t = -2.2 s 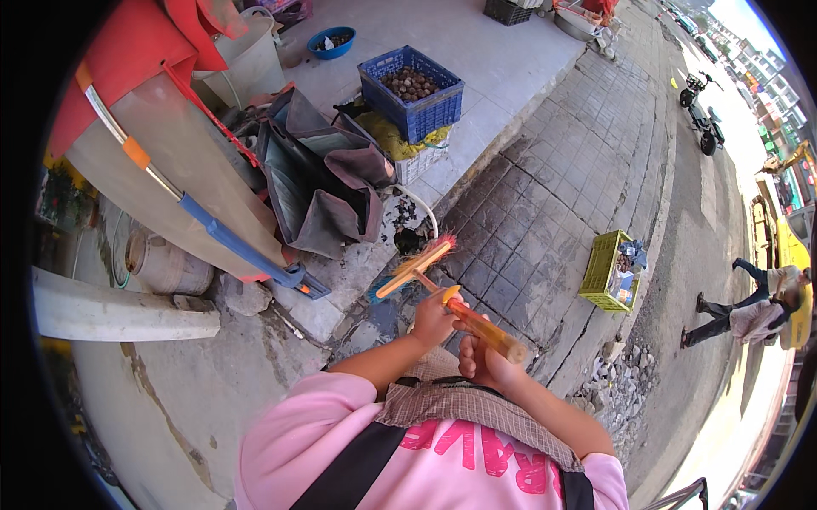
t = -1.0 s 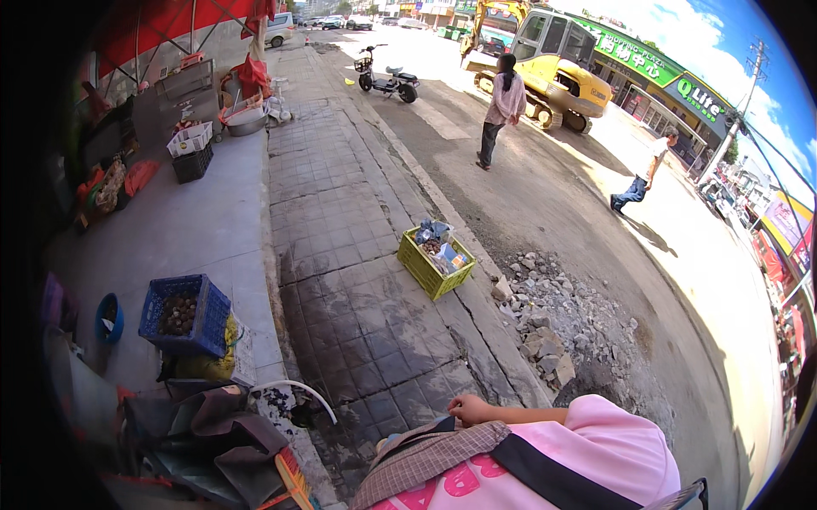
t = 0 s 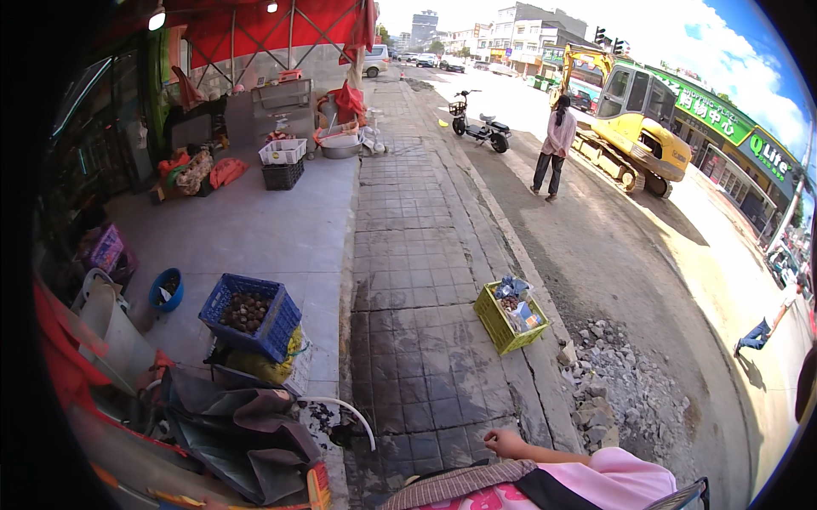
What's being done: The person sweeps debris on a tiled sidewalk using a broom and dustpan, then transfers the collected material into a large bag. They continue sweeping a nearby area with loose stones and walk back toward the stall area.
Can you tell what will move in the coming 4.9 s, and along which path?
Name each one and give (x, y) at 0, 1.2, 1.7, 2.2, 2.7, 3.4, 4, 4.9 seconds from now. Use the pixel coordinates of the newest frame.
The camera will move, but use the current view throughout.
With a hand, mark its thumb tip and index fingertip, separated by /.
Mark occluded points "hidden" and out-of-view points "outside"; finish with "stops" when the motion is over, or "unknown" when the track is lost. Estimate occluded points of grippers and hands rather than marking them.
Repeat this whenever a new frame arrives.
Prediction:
small yellow-handled knife: hidden (445, 403) (440, 319) (376, 234) (396, 247) (373, 195) (383, 195) (396, 199)
left hand: (304, 473)/(307, 471) (451, 410)/(448, 415) (444, 325)/(445, 329) (384, 243)/(386, 245) (402, 249)/(401, 254) (378, 194)/(378, 200) (389, 194)/(389, 198) (403, 195)/(405, 198)
right hand: (485, 446)/(486, 443) (621, 383)/(621, 384) (568, 359)/(568, 361) (543, 313)/(544, 315) (526, 220)/(526, 221) (495, 200)/(497, 202) (437, 160)/(437, 161) (382, 153)/(381, 154)

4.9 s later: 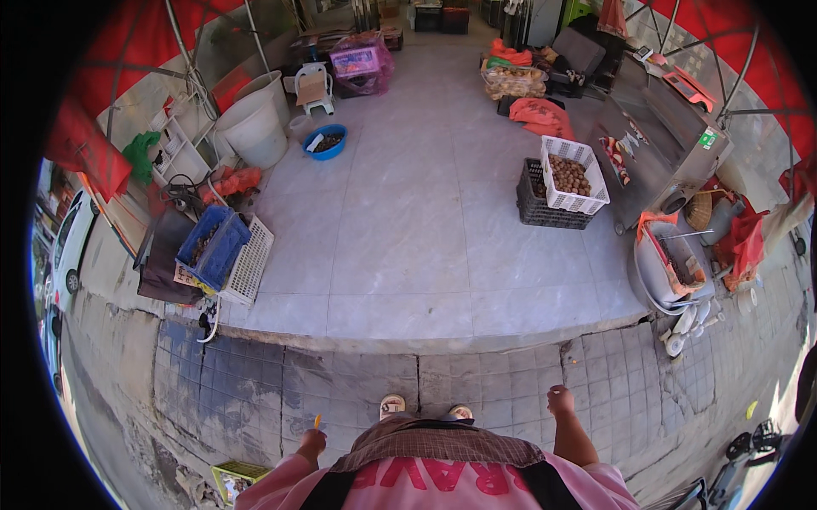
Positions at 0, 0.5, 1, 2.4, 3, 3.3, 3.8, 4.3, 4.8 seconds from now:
small yellow-handled knife: (317, 422) (356, 402) (330, 377) (109, 306) (116, 315) (126, 315) (313, 339) (296, 482) outside
left hand: (325, 437)/(325, 439) (359, 413)/(359, 420) (330, 387)/(333, 390) (129, 312)/(166, 291) (134, 318)/(218, 338) (157, 329)/(252, 350) (313, 344)/(311, 347) (304, 483)/(311, 487) outside
right hand: (550, 395)/(551, 391) (526, 423)/(528, 420) (522, 428)/(525, 427) (490, 344)/(492, 340) (490, 336)/(491, 333) (505, 343)/(505, 340) (494, 345)/(494, 344) (459, 327)/(460, 326) (332, 391)/(332, 387)

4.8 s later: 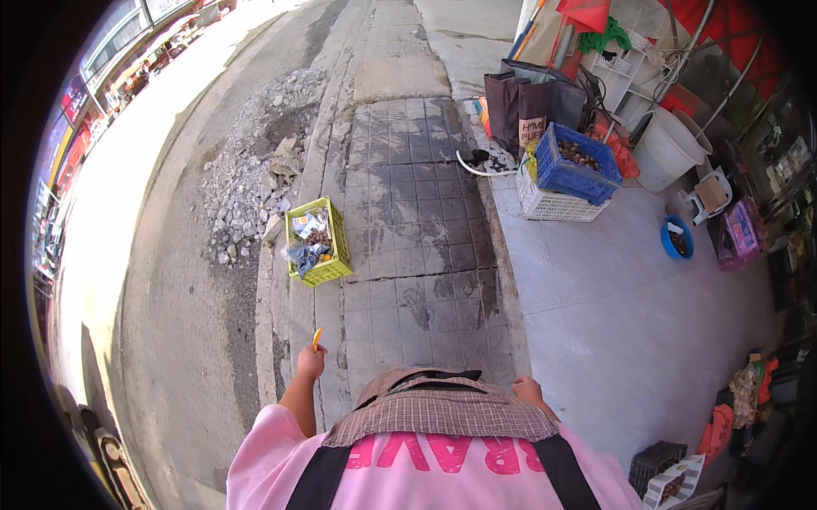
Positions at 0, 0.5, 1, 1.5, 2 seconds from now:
small yellow-handled knife: (317, 338) (311, 376) (331, 236) (270, 186) (306, 131)
left hand: (318, 353)/(323, 354) (322, 378)/(317, 383) (338, 239)/(336, 246) (275, 191)/(275, 196) (311, 133)/(309, 139)
right hand: (513, 386)/(515, 383) (532, 349)/(535, 350) (499, 182)/(499, 180) (440, 180)/(444, 182) (451, 114)/(453, 116)

